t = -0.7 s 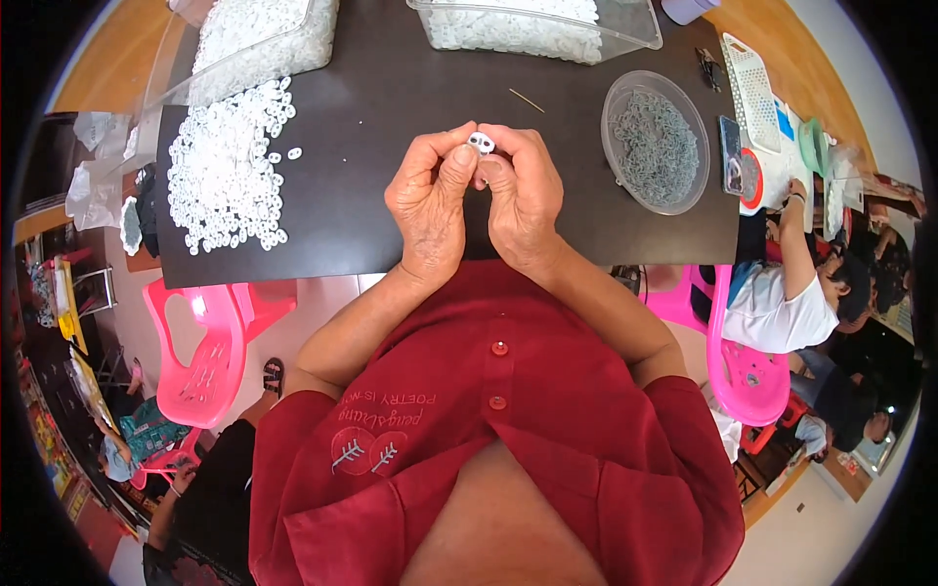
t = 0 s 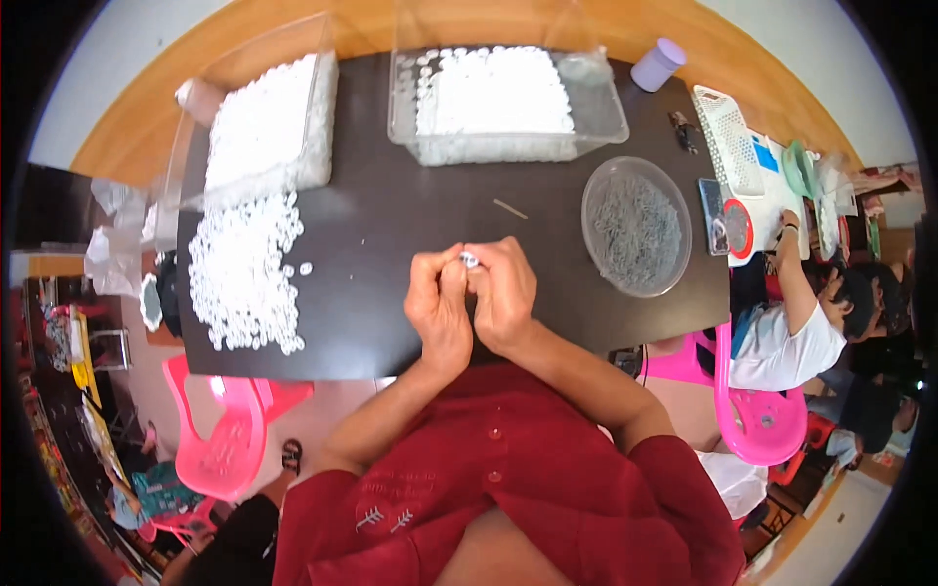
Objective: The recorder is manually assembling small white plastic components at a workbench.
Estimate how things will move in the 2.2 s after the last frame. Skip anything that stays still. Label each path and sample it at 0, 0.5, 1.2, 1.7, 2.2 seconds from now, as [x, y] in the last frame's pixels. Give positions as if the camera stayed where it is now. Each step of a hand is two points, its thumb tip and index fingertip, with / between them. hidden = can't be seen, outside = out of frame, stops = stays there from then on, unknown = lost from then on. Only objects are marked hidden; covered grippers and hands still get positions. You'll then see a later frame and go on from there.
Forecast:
small white oval plastic component: [469, 259] [492, 234] [502, 210] [484, 244] [490, 258]
left hand: [458, 260]/[463, 255] [479, 231]/[482, 229] [486, 213]/[491, 195] [471, 252]/[474, 233] [476, 260]/[490, 250]
right hand: [469, 264]/[473, 250] [493, 244]/[498, 224] [507, 227]/[506, 203] [491, 258]/[486, 241] [490, 275]/[494, 257]

